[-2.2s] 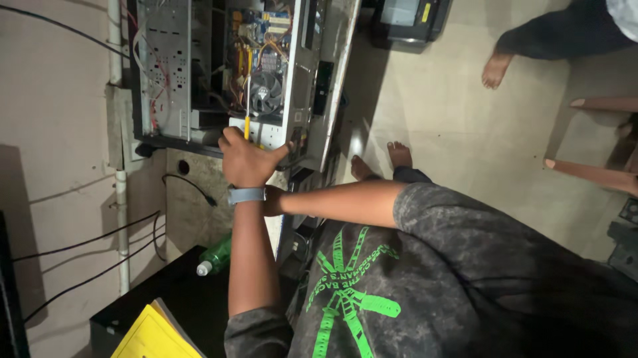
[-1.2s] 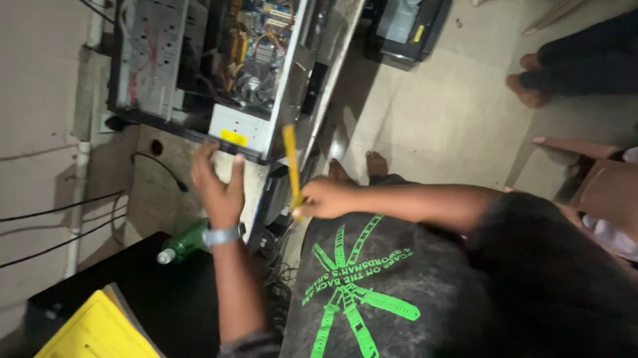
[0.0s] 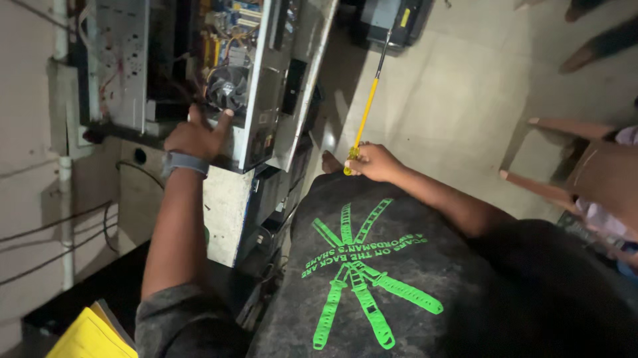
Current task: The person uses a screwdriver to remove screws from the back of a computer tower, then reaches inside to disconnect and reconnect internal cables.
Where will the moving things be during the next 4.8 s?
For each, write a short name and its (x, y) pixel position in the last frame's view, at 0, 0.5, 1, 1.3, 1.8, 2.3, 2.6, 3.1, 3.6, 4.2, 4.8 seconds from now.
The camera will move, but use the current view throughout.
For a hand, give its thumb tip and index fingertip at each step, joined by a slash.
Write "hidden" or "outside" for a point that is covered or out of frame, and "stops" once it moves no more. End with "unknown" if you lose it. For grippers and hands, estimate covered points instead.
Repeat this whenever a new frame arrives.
long yellow screwdriver: (369, 105) (378, 107) (378, 106) (370, 107) (368, 109) (304, 129) (218, 162) (154, 124) (157, 121) (168, 121) (194, 122)
left hand: (230, 116)/(191, 106) (227, 117)/(171, 104) (262, 144)/(209, 105) (265, 141)/(209, 102) (253, 145)/(205, 102) (298, 160)/(264, 130) (255, 163)/(268, 156) (176, 133)/(178, 121) (177, 127)/(192, 129) (182, 127)/(193, 134) (236, 142)/(188, 123)
right hand: (347, 163)/(350, 165) (354, 158)/(356, 162) (354, 161)/(360, 166) (349, 164)/(357, 167) (351, 165)/(358, 168) (325, 186)/(329, 180) (297, 206)/(302, 195) (250, 163)/(275, 131) (244, 165)/(270, 134) stops

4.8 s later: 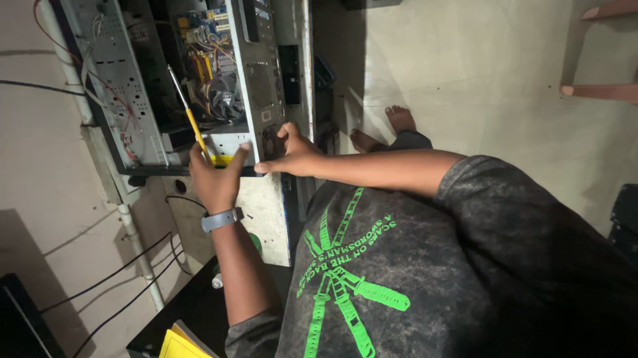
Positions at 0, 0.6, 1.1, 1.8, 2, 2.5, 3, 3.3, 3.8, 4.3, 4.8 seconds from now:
long yellow screwdriver: (201, 142) (216, 135) (215, 134) (218, 134) (219, 130) (217, 129) (219, 127) (222, 127) (220, 132) (219, 129) (219, 123)
left hand: (246, 149)/(198, 144) (267, 150)/(208, 145) (266, 151)/(210, 144) (268, 149)/(197, 131) (269, 147)/(199, 128) (266, 149)/(201, 129) (269, 146)/(200, 128) (268, 147)/(198, 129) (269, 146)/(195, 131) (268, 148)/(189, 136) (269, 148)/(190, 139)
right hand: (262, 171)/(283, 134) (268, 169)/(282, 136) (268, 170)/(283, 136) (269, 171)/(284, 136) (269, 170)/(285, 136) (269, 170)/(285, 137) (271, 169)/(285, 137) (270, 169)/(286, 136) (269, 128)/(279, 122) (208, 113)/(213, 115) (210, 106)/(214, 112)

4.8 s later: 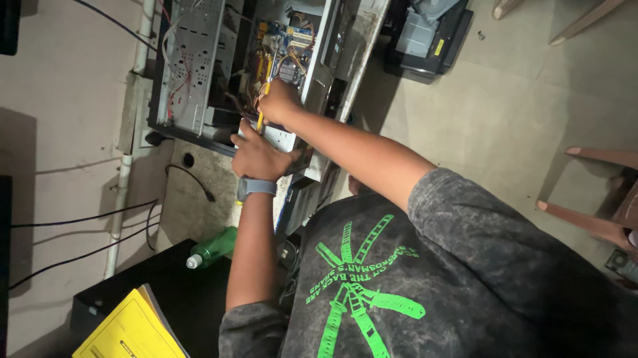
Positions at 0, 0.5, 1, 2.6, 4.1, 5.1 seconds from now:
long yellow screwdriver: (261, 117) (267, 103) (260, 99) (293, 10) (335, 174) (333, 172)
left hand: (303, 153)/(238, 119) (301, 155)/(238, 121) (300, 156)/(238, 119) (305, 151)/(245, 121) (299, 156)/(250, 118) (307, 148)/(254, 111)
right hand: (261, 100)/(261, 106) (264, 82)/(263, 80) (259, 75)/(256, 75) outside (312, 153)/(313, 149) (311, 151)/(315, 151)

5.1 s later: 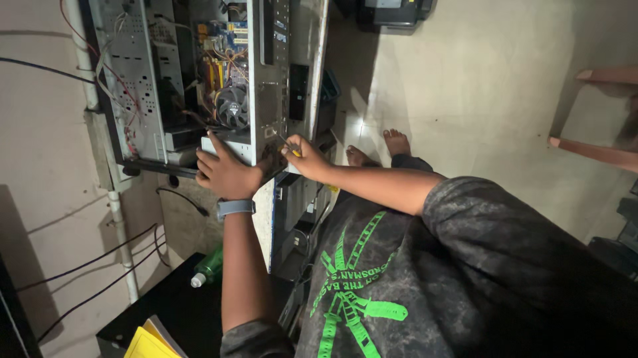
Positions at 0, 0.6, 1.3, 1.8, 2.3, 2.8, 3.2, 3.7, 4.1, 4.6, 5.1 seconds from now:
long yellow screwdriver: (311, 167) (311, 168) (311, 168) (311, 170) (313, 168) (313, 166) (322, 157) (347, 144) (336, 157) stops
right hand: (284, 151)/(288, 149) (282, 152)/(286, 148) (282, 152)/(287, 148) (281, 153)/(287, 150) (280, 153)/(286, 149) (279, 153)/(283, 147) (286, 154)/(287, 146) (322, 147)/(324, 141) (310, 160)/(306, 154) (304, 159)/(301, 153) (304, 158)/(300, 152)

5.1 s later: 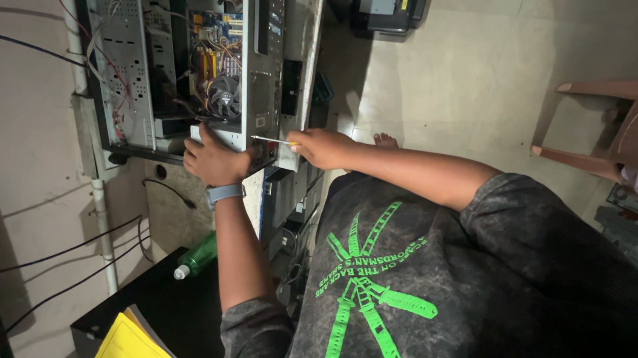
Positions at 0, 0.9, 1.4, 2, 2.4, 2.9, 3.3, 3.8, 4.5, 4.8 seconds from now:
right hand: (294, 149)/(290, 143) (292, 148)/(292, 149) (293, 149)/(292, 150) (291, 148)/(293, 148) (287, 150)/(291, 153) (281, 145)/(287, 144) (275, 147)/(292, 153) (270, 142)/(280, 153) (271, 147)/(278, 149) (273, 146)/(275, 146)

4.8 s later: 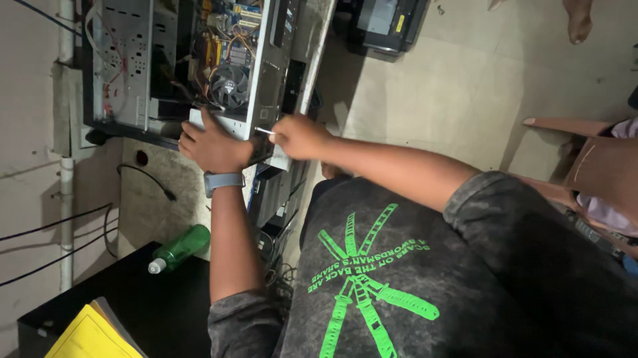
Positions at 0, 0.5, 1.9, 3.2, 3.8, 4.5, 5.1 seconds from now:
left hand: (259, 134)/(200, 105) (260, 137)/(197, 103) (319, 159)/(312, 157) (252, 147)/(201, 107) stops
right hand: (273, 138)/(274, 138) (268, 135)/(268, 145) (379, 177)/(375, 157) (377, 168)/(384, 155) (380, 158)/(387, 157) (372, 159)/(381, 171) (374, 175)/(379, 168)

